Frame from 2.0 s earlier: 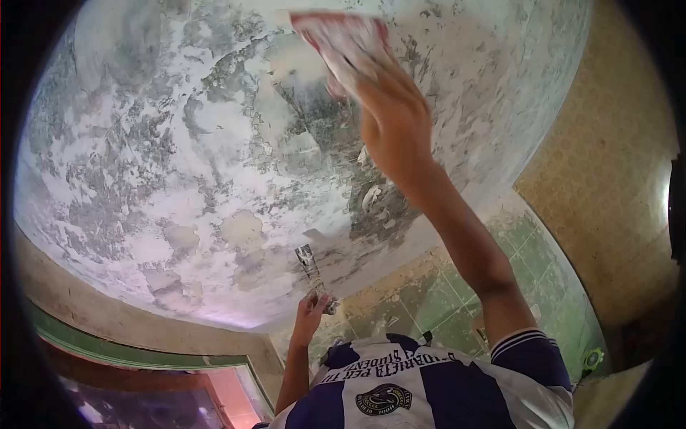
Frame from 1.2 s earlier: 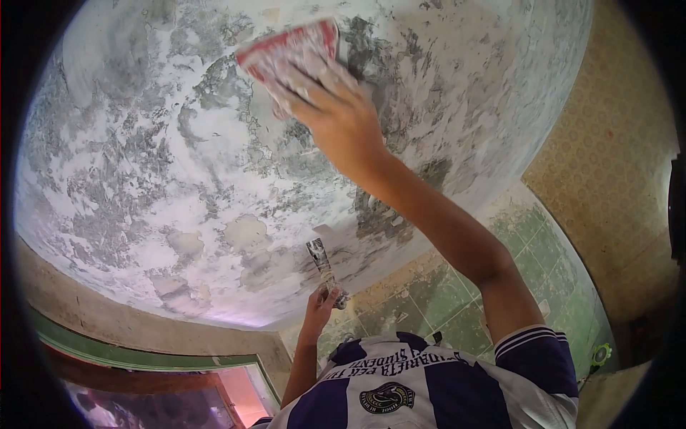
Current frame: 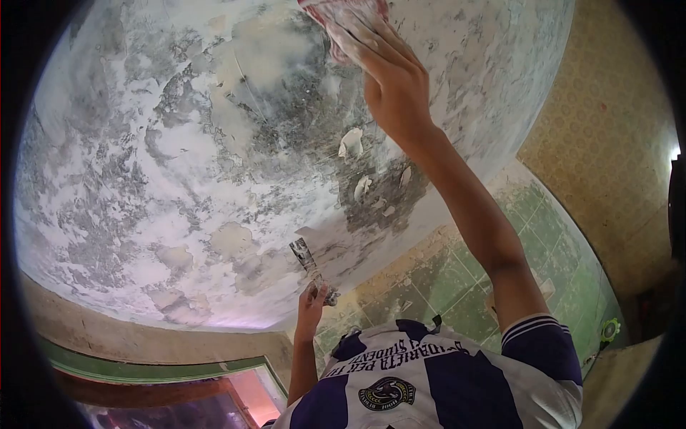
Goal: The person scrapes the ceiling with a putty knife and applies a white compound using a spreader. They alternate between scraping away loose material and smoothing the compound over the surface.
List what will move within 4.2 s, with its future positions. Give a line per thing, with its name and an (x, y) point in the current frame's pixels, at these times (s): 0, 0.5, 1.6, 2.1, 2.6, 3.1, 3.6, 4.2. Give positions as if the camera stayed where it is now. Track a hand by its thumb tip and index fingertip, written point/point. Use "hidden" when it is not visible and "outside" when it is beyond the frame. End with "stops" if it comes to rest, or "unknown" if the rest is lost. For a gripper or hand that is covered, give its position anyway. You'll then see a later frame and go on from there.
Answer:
red plastic spreader: (345, 18) (393, 127) (347, 150) (311, 146) (318, 125) (338, 108) (379, 140) (359, 159)
narrow metal putty knife: (310, 268) (304, 271) (300, 275) (293, 278) (292, 279) (305, 276) (300, 288) (314, 300)
left hand: (325, 286)/(329, 287) (320, 288)/(325, 288) (310, 294)/(313, 296) (302, 299)/(306, 301) (303, 299)/(307, 300) (318, 295)/(321, 299) (319, 303)/(324, 302) (334, 314)/(338, 312)
right hand: (367, 62)/(334, 39) (402, 161)/(392, 142) (364, 160)/(375, 144) (319, 173)/(297, 155) (335, 152)/(309, 137) (363, 141)/(333, 133) (394, 164)/(375, 160) (372, 186)/(353, 180)

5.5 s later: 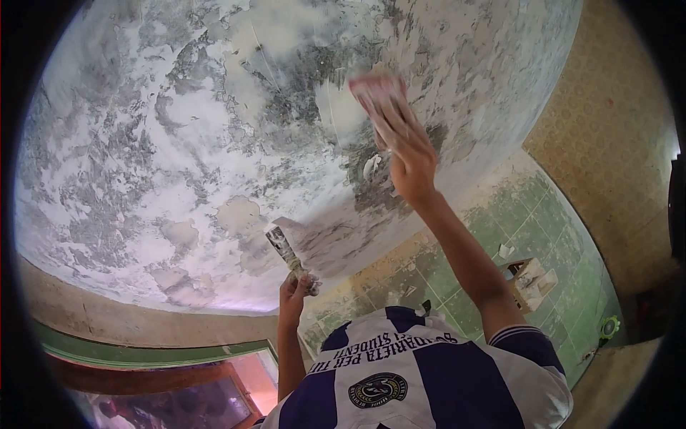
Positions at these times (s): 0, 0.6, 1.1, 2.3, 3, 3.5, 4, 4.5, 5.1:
red plastic spreader: (381, 101) (373, 179) (371, 100) (409, 195) (400, 228) (412, 205) (390, 242) (386, 242) (383, 126)
narrow metal putty knife: (288, 255) (287, 251) (298, 248) (360, 249) (353, 232) (360, 255) (342, 230) (334, 246) (317, 263)
left hand: (304, 275)/(309, 275) (302, 270)/(307, 269) (314, 267)/(318, 266) (348, 265)/(358, 273) (345, 250)/(354, 254) (344, 268)/(351, 280) (331, 250)/(340, 257) (324, 260)/(321, 247) (314, 275)/(307, 266)
right hand: (390, 132)/(373, 116) (390, 202)/(373, 192) (381, 130)/(362, 117) (426, 203)/(421, 195) (413, 232)/(409, 220) (430, 216)/(429, 205) (405, 245)/(402, 234) (407, 241)/(396, 232) (402, 154)/(393, 137)

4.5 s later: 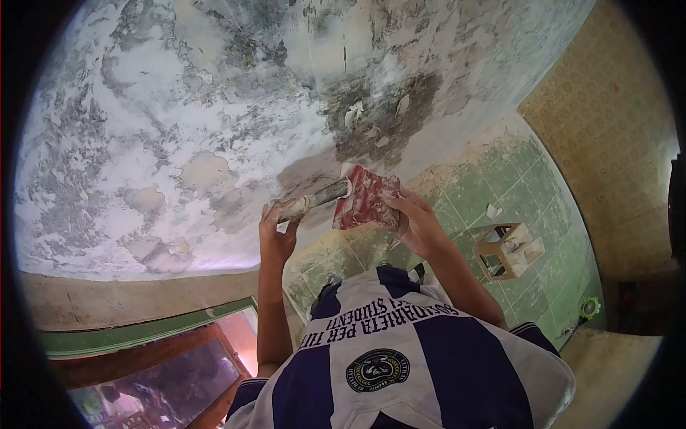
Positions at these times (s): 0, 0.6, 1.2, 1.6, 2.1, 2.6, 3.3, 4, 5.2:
red plastic spreader: (367, 199) (364, 64) (286, 101) (286, 53) (293, 7) outside (362, 137) (396, 163) (423, 182)
narrow metal putty knife: (310, 202) (292, 220) (274, 228) (276, 223) (278, 223) (277, 224) (296, 217) (344, 213) (340, 212)
left hand: (300, 217)/(295, 203) (290, 233)/(282, 223) (277, 241)/(269, 232) (276, 237)/(269, 226) (278, 235)/(271, 225) (279, 237)/(271, 226) (283, 239)/(295, 247) (332, 234)/(341, 243) (332, 224)/(328, 213)
right hand: (391, 199)/(379, 188) (387, 97)/(377, 77) (301, 135)/(279, 118) (297, 88)/(269, 69) (307, 45)/(274, 22) (287, 41)/(248, 19) (392, 144)/(387, 131) (417, 168)/(409, 158) (447, 181)/(434, 172)

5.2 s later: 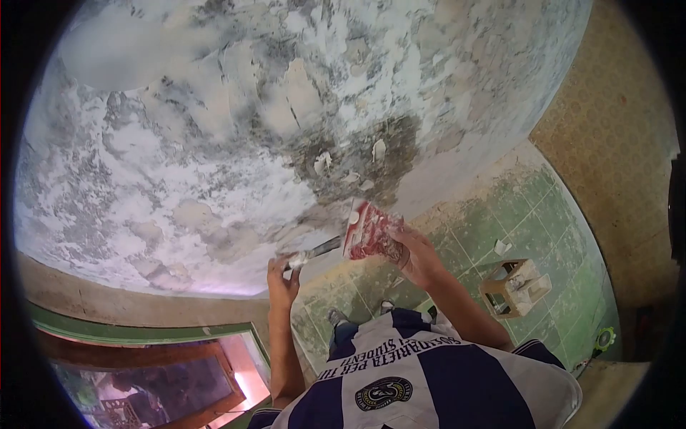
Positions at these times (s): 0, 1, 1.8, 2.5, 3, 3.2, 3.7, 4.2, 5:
red plastic spreader: (371, 233) (383, 100) (385, 54) (374, 196) (365, 214) (349, 260) (357, 187) (312, 167) (314, 159)
narrow metal putty knife: (307, 255) (299, 279) (304, 277) (330, 262) (328, 264) (317, 258) (292, 265) (259, 253) (262, 249)
left hand: (300, 265)/(295, 256) (299, 291)/(292, 286) (305, 286)/(298, 280) (317, 283)/(322, 283) (316, 284)/(322, 286) (309, 279)/(317, 280) (289, 285)/(293, 284) (254, 271)/(259, 272) (253, 264)/(257, 264)
right hand: (395, 231)/(384, 222) (389, 132)/(381, 106) (388, 94)/(379, 64) (396, 200)/(394, 189) (385, 220)/(380, 208) (363, 259)/(358, 248) (366, 196)/(367, 187) (318, 154)/(318, 150) (326, 165)/(323, 151)

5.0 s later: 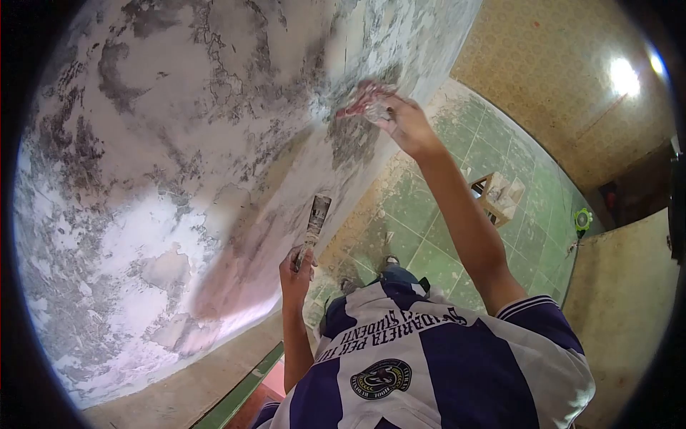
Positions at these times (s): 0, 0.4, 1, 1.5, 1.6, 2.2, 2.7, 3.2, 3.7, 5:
red plastic spreader: (364, 102) (385, 148) (416, 153) (426, 146) (428, 141) (433, 148) (358, 94) (369, 84) (369, 107) (429, 140)
narrow metal putty knife: (313, 230) (337, 218) (374, 195) (387, 165) (390, 172) (373, 209) (337, 251) (313, 247) (310, 248) (408, 182)
left hand: (311, 251)/(312, 250) (324, 242)/(330, 243) (368, 218)/(371, 225) (394, 190)/(394, 191) (400, 193)/(393, 191) (373, 223)/(367, 213) (348, 261)/(337, 259) (320, 252)/(311, 249) (321, 253)/(310, 251) (406, 201)/(406, 203)
right hand: (382, 103)/(374, 91) (413, 157)/(401, 145) (438, 157)/(427, 148) (443, 149)/(431, 146) (447, 142)/(436, 140) (453, 146)/(442, 143) (371, 119)/(362, 106) (383, 112)/(372, 98) (383, 134)/(371, 123) (444, 138)/(435, 134)

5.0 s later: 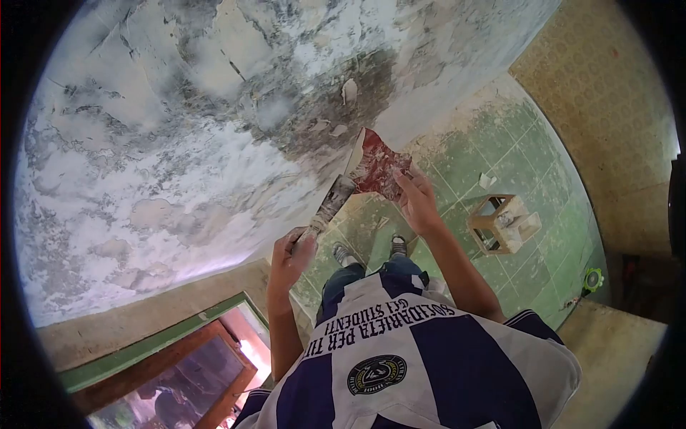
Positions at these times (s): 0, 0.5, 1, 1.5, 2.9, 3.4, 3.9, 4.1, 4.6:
red plastic spreader: (375, 165) (413, 173) (421, 167) (415, 186) (320, 119) (301, 145) (305, 150) (337, 181) (326, 178)
narrow metal putty knife: (325, 212) (369, 207) (372, 199) (372, 203) (267, 247) (251, 233) (256, 225) (255, 229) (286, 210)
left hand: (310, 236)/(314, 235) (356, 230)/(362, 236) (364, 228)/(370, 234) (364, 231)/(371, 237) (266, 259)/(260, 253) (250, 243)/(244, 235) (255, 235)/(250, 227) (260, 234)/(255, 226) (276, 226)/(281, 226)
right hand: (396, 167)/(391, 157) (434, 175)/(424, 170) (441, 172)/(433, 165) (436, 182)/(427, 178) (332, 143)/(325, 124) (315, 168)/(303, 151) (322, 174)/(308, 157) (335, 193)/(328, 176) (344, 178)/(341, 171)

